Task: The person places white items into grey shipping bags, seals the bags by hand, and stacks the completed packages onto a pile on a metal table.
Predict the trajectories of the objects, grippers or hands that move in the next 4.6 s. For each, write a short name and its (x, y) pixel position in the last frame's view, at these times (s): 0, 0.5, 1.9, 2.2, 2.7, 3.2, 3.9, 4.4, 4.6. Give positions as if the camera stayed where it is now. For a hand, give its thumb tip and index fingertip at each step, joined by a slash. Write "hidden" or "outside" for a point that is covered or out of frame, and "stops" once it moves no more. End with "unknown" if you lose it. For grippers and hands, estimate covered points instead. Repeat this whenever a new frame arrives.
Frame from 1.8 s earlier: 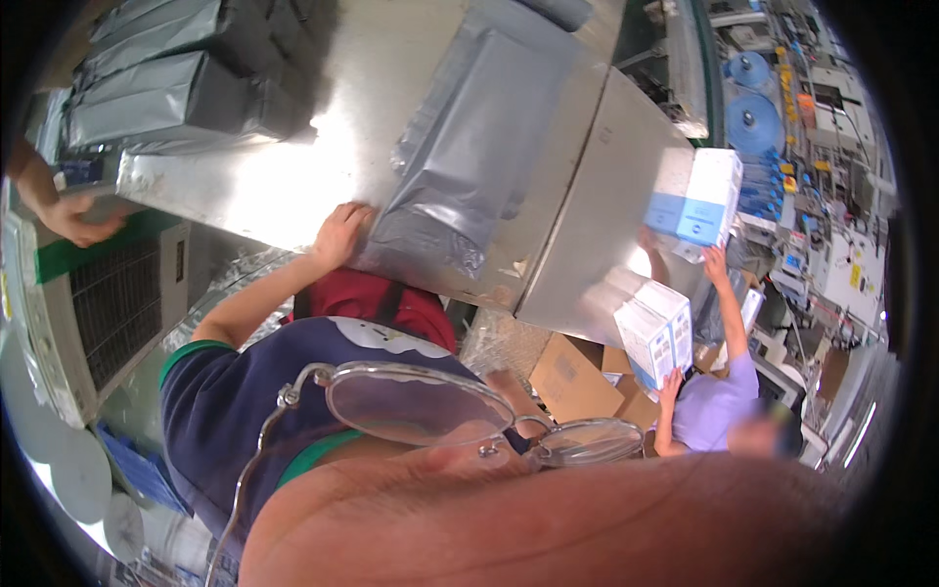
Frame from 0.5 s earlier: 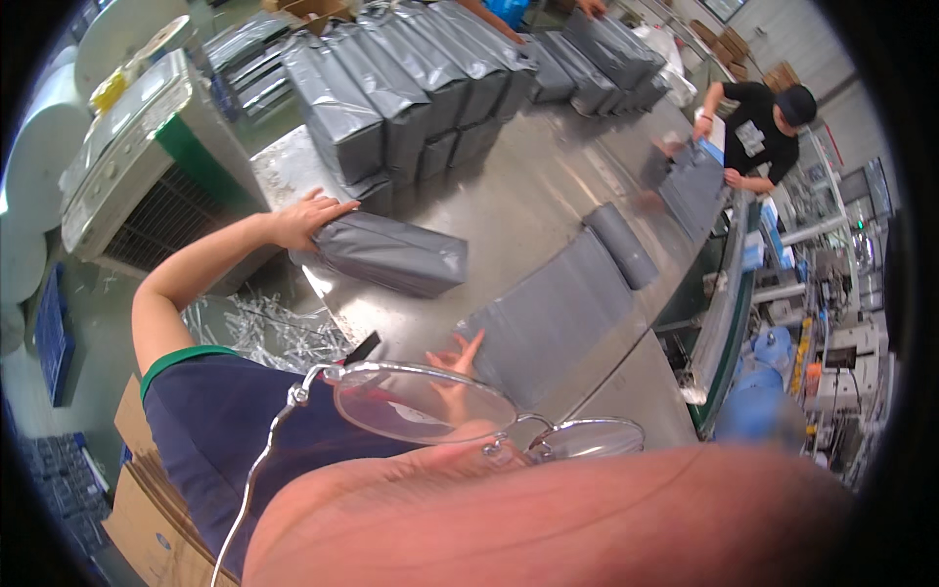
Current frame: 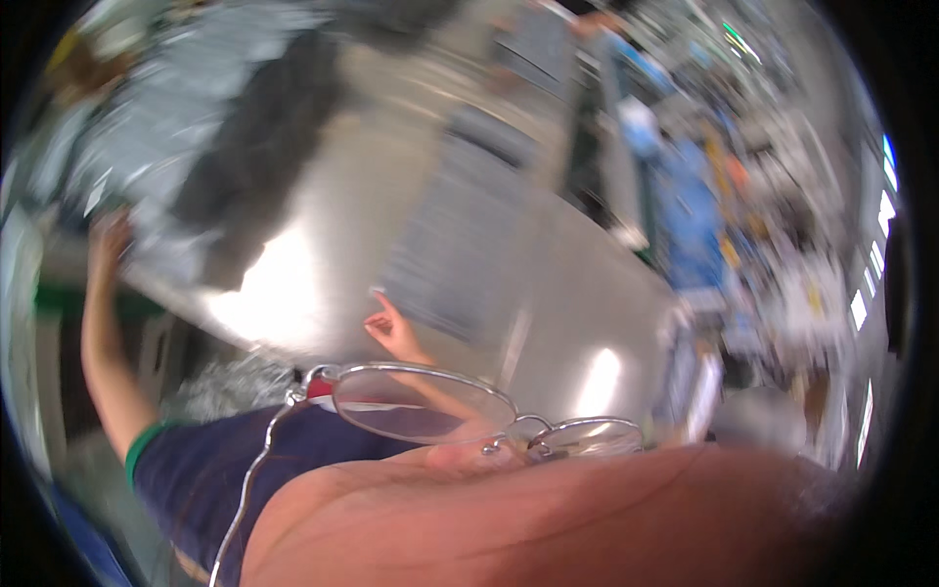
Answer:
grey shipping bag: (159, 252) (208, 282) stops
grey shipping bag: (455, 242) (455, 242) (455, 242) (454, 217) (468, 213) (454, 207) (456, 191) (453, 263) (439, 269)
white and blue tissue pack: hidden (659, 205) (438, 311) (429, 336) (413, 344) (413, 344) hidden hidden hidden
left hand: (147, 225)/(147, 204) (318, 322)/(311, 306) (351, 261)/(355, 250) (389, 283)/(395, 275) (434, 257)/(432, 253) (418, 262)/(413, 261) (394, 276)/(387, 271) (376, 329)/(368, 318) (362, 341)/(356, 344)
right hand: (370, 328)/(379, 293) (566, 338)/(593, 329) (479, 311)/(468, 305) (483, 285)/(486, 268) (456, 273)/(468, 255) (440, 269)/(448, 240) (453, 233)/(459, 225) (451, 366)/(456, 360) (409, 371)/(414, 367)

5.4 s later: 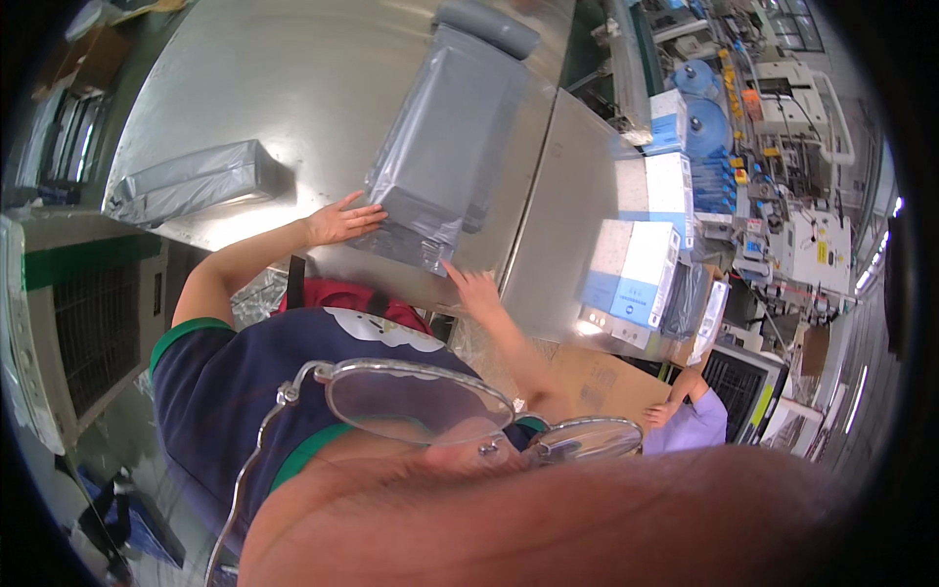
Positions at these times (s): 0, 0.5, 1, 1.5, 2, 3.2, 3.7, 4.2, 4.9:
grey shipping bag: (445, 147) (446, 124) (360, 197) (208, 235) (210, 106) hidden (200, 95) stops
white and blue tissue pack: (646, 274) (646, 274) (646, 274) (646, 274) (646, 274) (469, 199) (441, 213) (404, 251) (407, 245)
left hand: (356, 226)/(382, 223) (377, 160)/(369, 172) (319, 240)/(330, 168) (209, 257)/(205, 199) (176, 100)/(191, 79) unknown
right hand: (464, 286)/(449, 264) (463, 197)/(465, 206) (452, 195)/(488, 152) (309, 234)/(306, 178) (569, 267)/(591, 257) (519, 235)/(520, 202) (506, 210)/(521, 192) (422, 206)/(424, 188) (466, 204)/(469, 197)

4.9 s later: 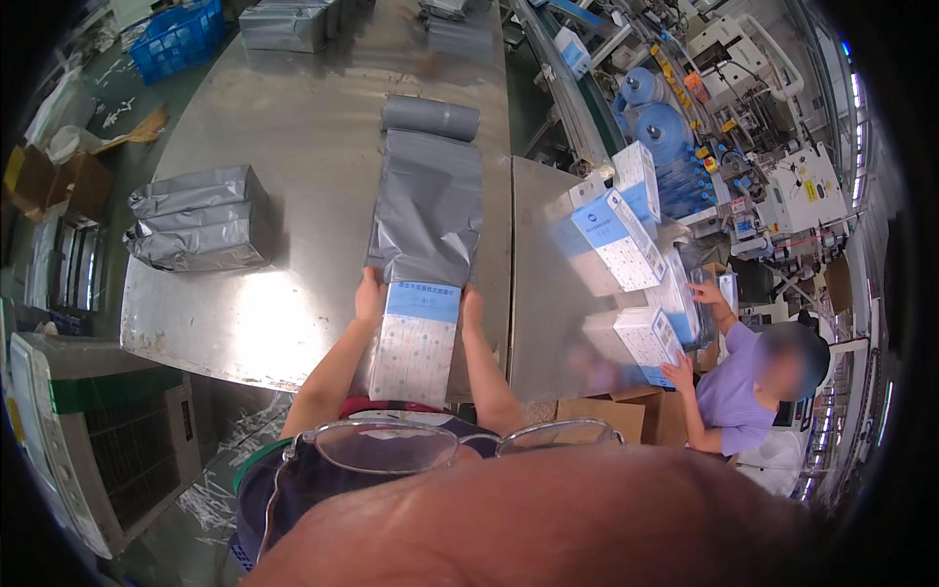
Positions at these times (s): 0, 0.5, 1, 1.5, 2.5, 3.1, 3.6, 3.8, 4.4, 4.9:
grey shipping bag: (427, 213) (422, 247) (421, 253) (419, 248) (359, 276) (205, 120) stops
grey shipping bag: hidden hidden hidden hidden (418, 206) (418, 206) (422, 211) (428, 197) (413, 299) (420, 253)
white and blue tissue pack: (616, 239) (616, 239) (616, 239) (616, 239) (618, 246) (467, 307) (404, 354) (408, 348) hidden hidden
left hand: (381, 279)/(377, 274) (369, 346)/(362, 343) (364, 359)/(369, 362) (360, 331)/(374, 324) (312, 321)/(297, 264) (312, 281)/(314, 267) (390, 273)/(391, 268) (402, 263)/(396, 261) (360, 365)/(359, 363) (363, 360)/(361, 365)
right hand: (462, 290)/(463, 281) (453, 351)/(459, 350) (367, 348)/(373, 345) (465, 344)/(452, 332) (587, 225)/(608, 213) (485, 323)/(497, 300) (433, 295)/(438, 279) (440, 265)/(443, 240) (438, 375)/(436, 371) (404, 362)/(408, 354)

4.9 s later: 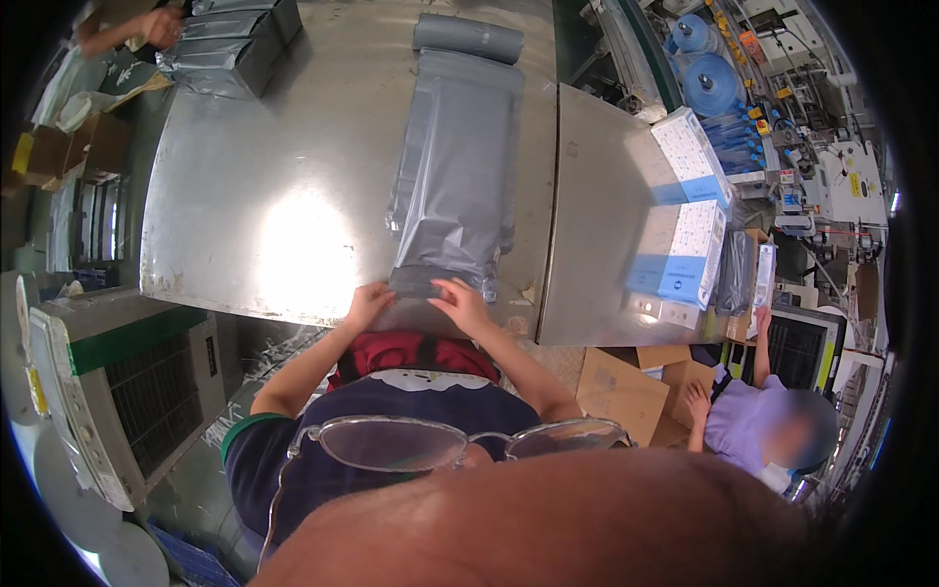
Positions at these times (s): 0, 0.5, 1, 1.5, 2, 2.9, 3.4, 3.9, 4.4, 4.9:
grey shipping bag: (458, 183) (461, 184) (461, 163) (433, 172) (230, 172) (220, 163) (214, 156) stops
grey shipping bag: hidden hidden hidden (599, 85) (599, 85) (599, 85) (599, 85) (471, 129) (473, 143) (462, 188)
white and blue tissue pack: hidden hidden hidden (664, 15) (664, 15) (686, 193) (473, 249) (447, 287) (447, 287) hidden
left hand: (393, 293)/(390, 299) (379, 284)/(394, 267) (395, 215)/(391, 229) (380, 212)/(369, 172) (206, 178)/(220, 142) (237, 188)/(241, 152) (378, 224)/(380, 209) (428, 199)/(423, 196) (412, 210)/(407, 205) (404, 287)/(393, 288)
right hand: (436, 298)/(440, 290) (528, 371)/(519, 354) (500, 236)/(498, 241) (556, 180)/(559, 157) (614, 145)/(630, 129) (688, 196)/(709, 185) (510, 262)/(498, 253) (470, 228)/(473, 206) (499, 220)/(502, 204) (494, 309)/(494, 305)

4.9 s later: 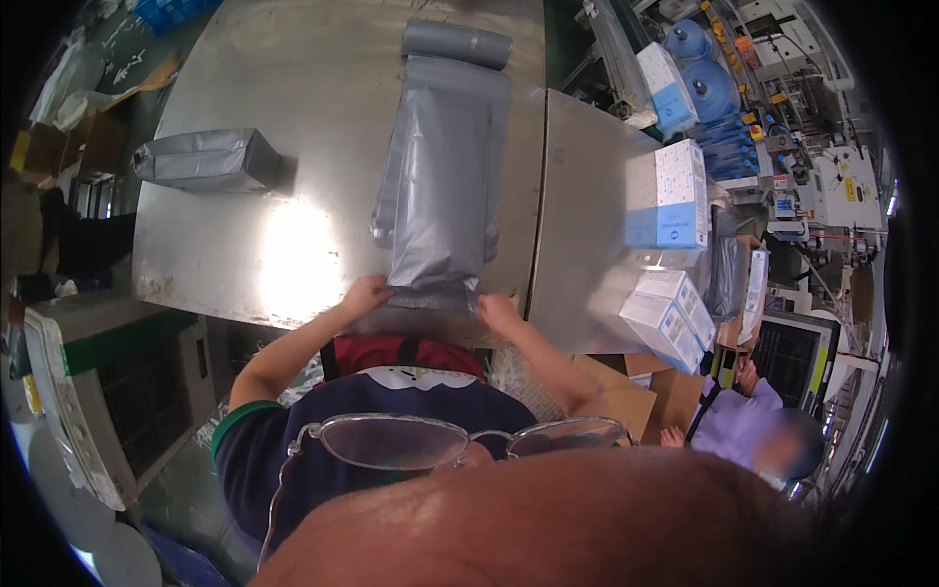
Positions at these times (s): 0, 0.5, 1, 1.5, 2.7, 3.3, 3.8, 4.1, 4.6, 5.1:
grey shipping bag: (443, 191) (438, 199) (444, 192) (441, 165) (213, 204) (201, 209) stops
grey shipping bag: hidden hidden hidden hidden (450, 161) (450, 143) (447, 154) (441, 162) (439, 202) (442, 202)
white and blue tissue pack: (679, 195) (679, 195) (679, 195) (679, 195) (616, 202) (435, 286) (423, 288) (423, 288) hidden hidden
left hand: (389, 290)/(379, 291) (383, 303)/(385, 309) (378, 274)/(388, 266) (373, 210)/(370, 211) (165, 222)/(162, 196) (404, 218)/(407, 210) (405, 210)/(400, 206) (384, 254)/(383, 253) (380, 304)/(372, 307) (370, 303)/(373, 295)
right hand: (479, 314)/(480, 311) (402, 297)/(406, 294) (492, 296)/(486, 284) (462, 235)/(461, 231) (630, 232)/(631, 208) (471, 233)/(473, 225) (486, 222)/(493, 209) (476, 261)/(475, 257) (459, 343)/(465, 335) (475, 348)/(476, 337)

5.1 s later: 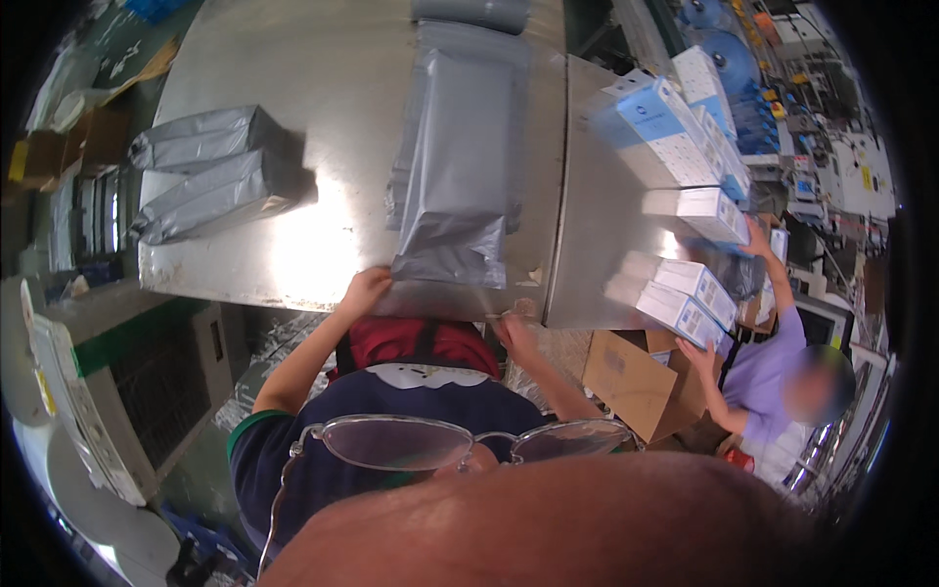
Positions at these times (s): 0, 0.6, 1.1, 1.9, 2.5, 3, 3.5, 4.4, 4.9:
grey shipping bag: (459, 173) (464, 142) (369, 216) (195, 221) (184, 191) (204, 198) stops
grey shipping bag: hidden hidden (470, 121) (470, 121) (470, 121) (470, 121) (469, 109) (468, 143) (456, 147)
white and blue tissue pack: (669, 135) (669, 135) (669, 135) (669, 135) (664, 129) (559, 180) (451, 273) (451, 248) hidden
left hand: (387, 279)/(390, 270) (410, 189)/(404, 204) (327, 262)/(314, 197) (185, 232)/(192, 198) (217, 207)/(215, 178) (401, 215)/(403, 197) (420, 207)/(423, 198) (406, 232)/(402, 230) (399, 254)/(394, 261)
right hand: (495, 322)/(496, 311) (511, 214)/(515, 222) (441, 251)/(473, 193) (293, 218)/(288, 163) (658, 151)/(684, 114) (579, 163)/(609, 123) (503, 204)/(500, 206) (502, 237)/(501, 224) (466, 290)/(469, 281)

